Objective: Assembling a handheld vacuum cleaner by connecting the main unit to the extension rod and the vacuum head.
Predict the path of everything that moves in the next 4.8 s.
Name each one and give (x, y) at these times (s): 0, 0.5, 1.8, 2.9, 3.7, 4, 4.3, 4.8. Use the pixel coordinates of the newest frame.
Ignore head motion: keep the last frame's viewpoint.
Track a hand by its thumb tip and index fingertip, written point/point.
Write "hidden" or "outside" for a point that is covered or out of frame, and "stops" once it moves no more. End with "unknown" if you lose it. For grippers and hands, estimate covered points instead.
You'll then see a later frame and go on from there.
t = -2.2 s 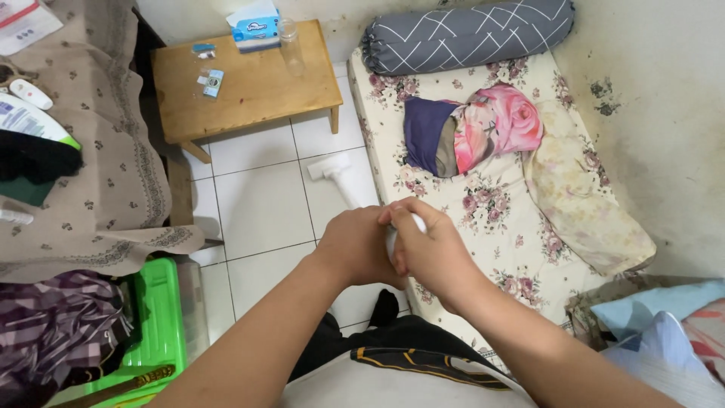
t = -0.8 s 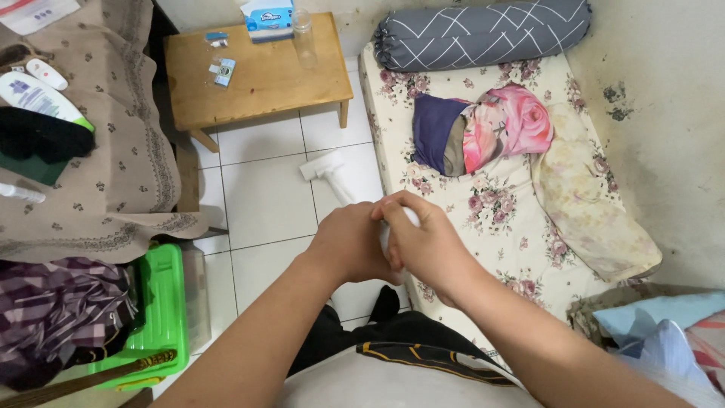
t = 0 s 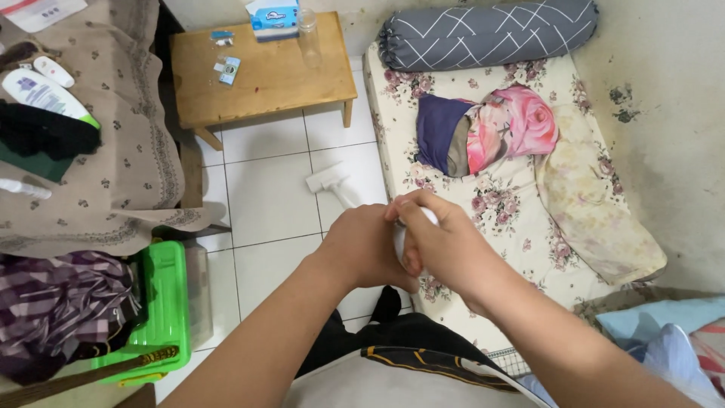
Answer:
white stick vacuum cleaner: (401, 232) (393, 228) (391, 221) (380, 225) (384, 231) (378, 228) stops
left hand: (410, 291)/(395, 248) (406, 281)/(389, 239) (402, 278)/(383, 227) (392, 290)/(379, 242) (394, 294)/(383, 265) (381, 287)/(368, 257) (384, 272)/(365, 254) (386, 276)/(371, 251)
right hand: (400, 205)/(388, 222) (396, 211)/(384, 227) (392, 190)/(376, 201) (375, 198)/(360, 202) (373, 204)/(365, 196) (367, 215)/(360, 205) (358, 211)/(353, 205) (364, 214)/(360, 209)

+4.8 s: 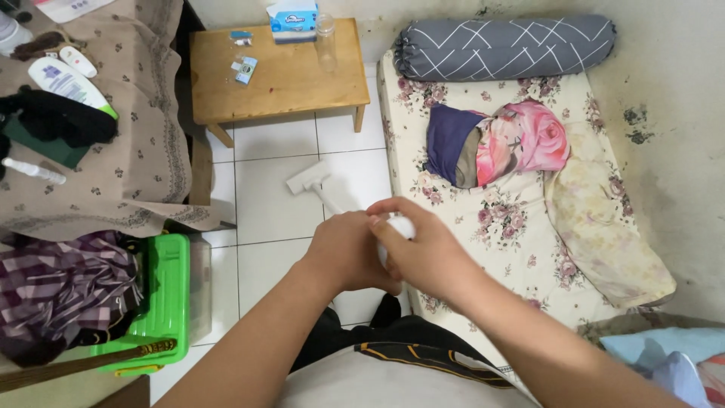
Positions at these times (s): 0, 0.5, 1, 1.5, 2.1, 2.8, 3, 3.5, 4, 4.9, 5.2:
white stick vacuum cleaner: (385, 235) (394, 234) (384, 238) (368, 241) (369, 233) (357, 235) (354, 238) (347, 243) (352, 255) (273, 222) (260, 219)
left hand: (390, 288)/(376, 262) (406, 293)/(388, 264) (397, 293)/(378, 254) (379, 290)/(365, 264) (383, 288)/(368, 250) (369, 289)/(356, 258) (364, 294)/(354, 265) (357, 301)/(346, 268) (356, 322)/(347, 283) (295, 274)/(281, 222) (276, 257)/(274, 223)
right hand: (372, 226)/(369, 220) (379, 217)/(374, 215) (368, 215)/(361, 216) (352, 229)/(344, 224) (355, 220)/(345, 216) (343, 219)/(336, 217) (337, 223)/(329, 221) (336, 226)/(328, 223) (341, 233)/(331, 221) (246, 229)/(254, 179) (240, 221)/(238, 194)

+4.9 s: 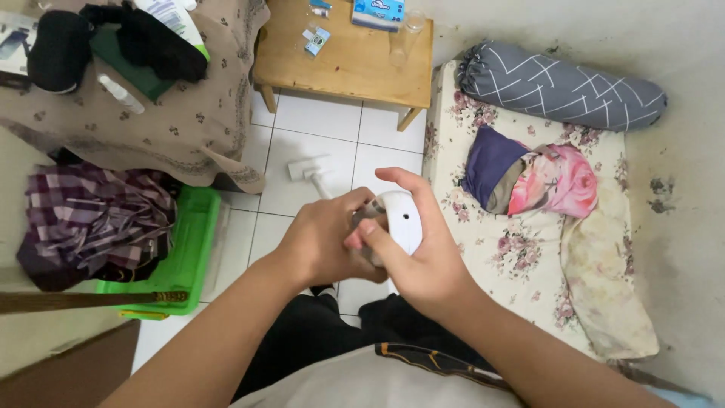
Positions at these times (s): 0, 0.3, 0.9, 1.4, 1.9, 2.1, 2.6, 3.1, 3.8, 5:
white stick vacuum cleaner: (378, 223) (354, 213) (365, 285) outside outside outside outside outside outside outside
left hand: (382, 280)/(370, 221) (355, 255)/(356, 218) (361, 342)/(347, 312) outside outside outside outside outside outside outside
right hand: (367, 228)/(377, 177) (343, 213)/(346, 185) (348, 303)/(350, 277) outside outside outside outside outside outside outside

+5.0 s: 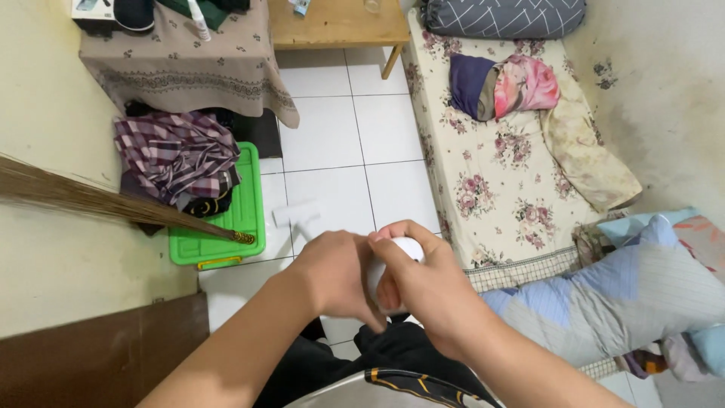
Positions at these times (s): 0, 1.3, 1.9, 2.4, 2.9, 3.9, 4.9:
white stick vacuum cleaner: (379, 260) (351, 285) (361, 288) (391, 316) (392, 306) (395, 281) (385, 259)
left hand: (373, 333)/(364, 277) (351, 340)/(341, 296) (364, 343)/(361, 286) (398, 386)/(384, 314) (393, 368)/(372, 297) (397, 335)/(388, 276) (406, 316)/(380, 234)
right hand: (375, 239)/(374, 246) (348, 261)/(350, 271) (367, 267)/(362, 275) (398, 288)/(386, 300) (398, 275)/(381, 285) (421, 250)/(406, 253) (414, 236)/(402, 231)

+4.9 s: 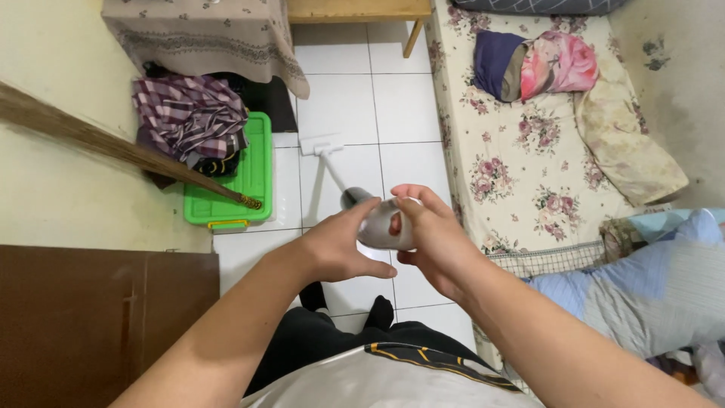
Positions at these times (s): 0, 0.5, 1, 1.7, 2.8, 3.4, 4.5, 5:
white stick vacuum cleaner: (374, 221) (381, 234) (402, 236) (396, 253) (391, 251) (413, 255) (420, 235) (413, 221)
left hand: (390, 278)/(374, 200) (396, 280)/(393, 221) (407, 292)/(403, 225) (390, 309)/(394, 255) (385, 299)/(391, 240) (406, 307)/(411, 261) (424, 290)/(424, 218) (438, 269)/(423, 215)
right hand: (402, 198)/(392, 194) (410, 202)/(389, 189) (432, 195)/(406, 198) (422, 215)/(399, 216) (403, 233)/(391, 221) (428, 223)/(415, 221) (451, 214)/(439, 222) (441, 211)/(433, 201)

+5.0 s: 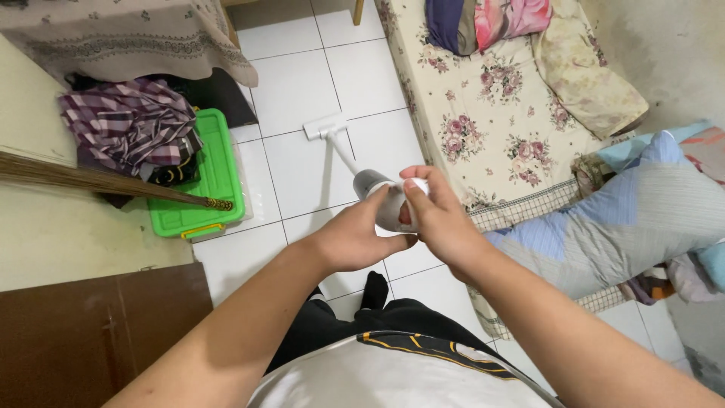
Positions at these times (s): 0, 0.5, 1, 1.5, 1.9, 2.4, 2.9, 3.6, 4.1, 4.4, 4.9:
white stick vacuum cleaner: (383, 201) (408, 230) (400, 211) (421, 227) (450, 229) (450, 207) (479, 226) (487, 210) (463, 191) (499, 216) (463, 198)
left hand: (413, 246)/(394, 192) (417, 278)/(410, 208) (416, 252)/(406, 196) (426, 271)/(421, 210) (450, 267)/(447, 208) (485, 255)/(467, 201) (468, 212)/(460, 186) (472, 184)/(462, 183) (460, 188)/(456, 185) (474, 231)/(485, 227) (458, 235)/(446, 196)
right hand: (409, 186)/(401, 177) (435, 200)/(417, 193) (427, 191)/(417, 186) (447, 206)/(439, 198) (482, 202)/(472, 195) (478, 194)/(466, 184) (518, 192)/(498, 172) (533, 164)/(514, 165) (504, 165)/(490, 168) (535, 164)/(524, 185) (501, 181)/(489, 191)

